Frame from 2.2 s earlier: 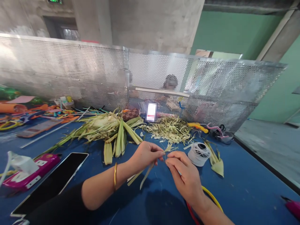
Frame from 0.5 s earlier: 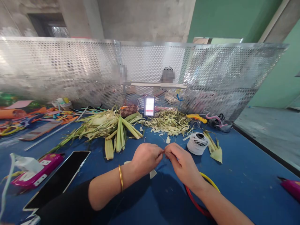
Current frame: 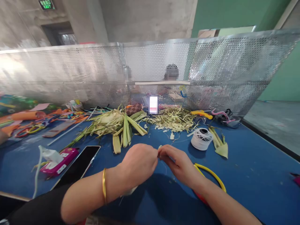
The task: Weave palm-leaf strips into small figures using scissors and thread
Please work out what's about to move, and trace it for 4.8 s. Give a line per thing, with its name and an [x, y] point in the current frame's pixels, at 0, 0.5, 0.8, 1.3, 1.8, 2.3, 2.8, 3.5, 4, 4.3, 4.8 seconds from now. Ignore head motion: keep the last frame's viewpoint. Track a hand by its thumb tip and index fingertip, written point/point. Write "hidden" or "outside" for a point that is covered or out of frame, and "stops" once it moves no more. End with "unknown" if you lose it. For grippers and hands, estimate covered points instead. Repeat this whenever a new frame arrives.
bundle of pale green palm-leaf strips: [133, 189] [149, 180] [148, 178] [147, 176] [147, 177] [149, 179] [149, 178] [149, 177] stops
left hand: [154, 158]/[151, 164] [152, 160]/[154, 164] [154, 154]/[151, 158] [160, 148]/[156, 156] [161, 158]/[160, 158] [162, 162]/[162, 161] [163, 159]/[161, 160] [162, 155]/[159, 155] stops
right hand: [162, 155]/[161, 162] [162, 161]/[161, 168] [162, 163]/[160, 169] [161, 162]/[161, 170] [162, 159]/[161, 165] [162, 156]/[163, 160] [165, 145]/[162, 140] [163, 157]/[163, 161] stops

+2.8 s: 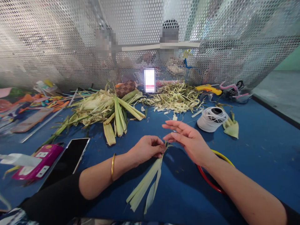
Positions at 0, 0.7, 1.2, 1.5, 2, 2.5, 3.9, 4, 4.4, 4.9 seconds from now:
bundle of pale green palm-leaf strips: [152, 173] [152, 171] [151, 169] [151, 170] [151, 169] [151, 168] [149, 163] [149, 162] [147, 159] [148, 161]
left hand: [168, 149]/[164, 150] [166, 144]/[162, 144] [164, 144]/[163, 143] [166, 144]/[163, 144] [165, 146]/[161, 144] [161, 146]/[161, 145] [160, 138]/[161, 141] [157, 135]/[158, 139] [151, 134]/[152, 139] [158, 131]/[157, 135]
right hand: [170, 135]/[166, 127] [167, 146]/[167, 150] [165, 146]/[164, 149] [165, 147]/[164, 149] [166, 146]/[167, 149] [166, 145]/[159, 142] [165, 143]/[168, 148] [167, 142]/[170, 149] [166, 144]/[167, 151] [162, 144]/[166, 151]

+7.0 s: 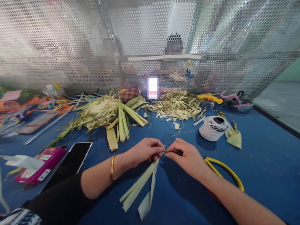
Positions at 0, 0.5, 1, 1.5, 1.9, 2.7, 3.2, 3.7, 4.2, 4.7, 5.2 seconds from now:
bundle of pale green palm-leaf strips: [149, 173] [149, 172] [149, 168] [148, 169] [148, 168] [151, 168] [149, 161] [149, 166] [150, 168] [161, 166] [148, 172]
left hand: [166, 151]/[164, 153] [167, 149]/[163, 152] [165, 149]/[162, 148] [166, 151]/[162, 150] [159, 148]/[161, 149] [163, 147]/[166, 149] [155, 139]/[154, 143] [161, 139]/[158, 142] [162, 140]/[160, 143] [172, 138]/[172, 149] [170, 144]/[166, 147]
right hand: [167, 152]/[167, 154] [166, 152]/[168, 157] [164, 158]/[166, 161] [168, 152]/[158, 146] [168, 151]/[160, 144] [167, 149]/[164, 151] [168, 150]/[170, 157] [162, 155]/[166, 161] [166, 150]/[168, 155] [177, 148]/[176, 152] [174, 150]/[174, 153]

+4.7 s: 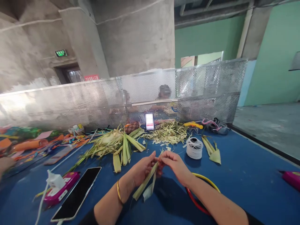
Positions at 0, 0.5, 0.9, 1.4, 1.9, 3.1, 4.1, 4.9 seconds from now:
bundle of pale green palm-leaf strips: [151, 174] [144, 180] [144, 178] [137, 172] [138, 174] [141, 148] stops
scissors with red and yellow handles: [197, 185] [197, 185] [197, 185] [193, 177] [184, 176] [155, 182] [150, 181] [149, 181]
left hand: [158, 152]/[161, 163] [158, 158]/[156, 161] [157, 155]/[151, 159] [148, 149]/[147, 153] [146, 149]/[147, 152] [143, 149]/[146, 150] [142, 149]/[145, 152] [143, 148]/[145, 152]
right hand: [160, 158]/[161, 162] [160, 160]/[160, 164] [158, 170]/[160, 173] [199, 187]/[193, 175] [175, 187]/[175, 174] [155, 168]/[142, 180] [150, 168]/[141, 175] [148, 167]/[142, 176]

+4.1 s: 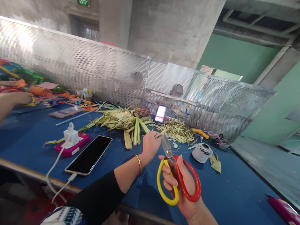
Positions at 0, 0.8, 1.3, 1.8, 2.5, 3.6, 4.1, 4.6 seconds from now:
bundle of pale green palm-leaf strips: [158, 135] [157, 135] [160, 136] [158, 142] [178, 155] [176, 152] [173, 148] [171, 150]
scissors with red and yellow handles: [174, 166] [174, 166] [181, 156] [182, 162] [190, 163] stops
left hand: [160, 136]/[162, 140] [160, 136]/[161, 139] [171, 122]/[168, 124] [168, 128]/[169, 129] [170, 142]/[173, 150] [178, 154]/[182, 160] [172, 150]/[176, 152] [174, 149]/[179, 151]
right hand: [178, 155]/[164, 159] [177, 154]/[164, 160] [176, 157]/[176, 156] [184, 165]/[179, 159] [182, 145]/[178, 144] [178, 148]/[178, 145] [182, 152]/[177, 151] [181, 154]/[176, 151]

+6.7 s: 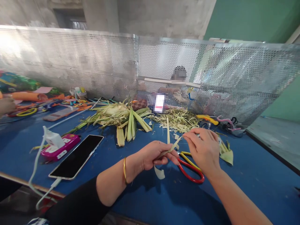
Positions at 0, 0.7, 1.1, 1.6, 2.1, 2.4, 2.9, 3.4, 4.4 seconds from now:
bundle of pale green palm-leaf strips: [169, 150] [164, 144] [164, 145] [170, 152] [171, 156] [160, 147] [159, 148] [170, 146] [166, 147]
left hand: [172, 145]/[177, 157] [164, 136]/[169, 141] [167, 137]/[172, 143] [177, 149]/[182, 156] [176, 151]/[181, 161] [162, 136]/[170, 139] unknown
right hand: [187, 136]/[184, 138] [183, 153]/[185, 159] [182, 146]/[180, 148] [181, 143]/[172, 142] [178, 145]/[178, 150] [171, 156]/[166, 156] [162, 161]/[154, 160] [175, 141]/[176, 148] [174, 149]/[167, 144]

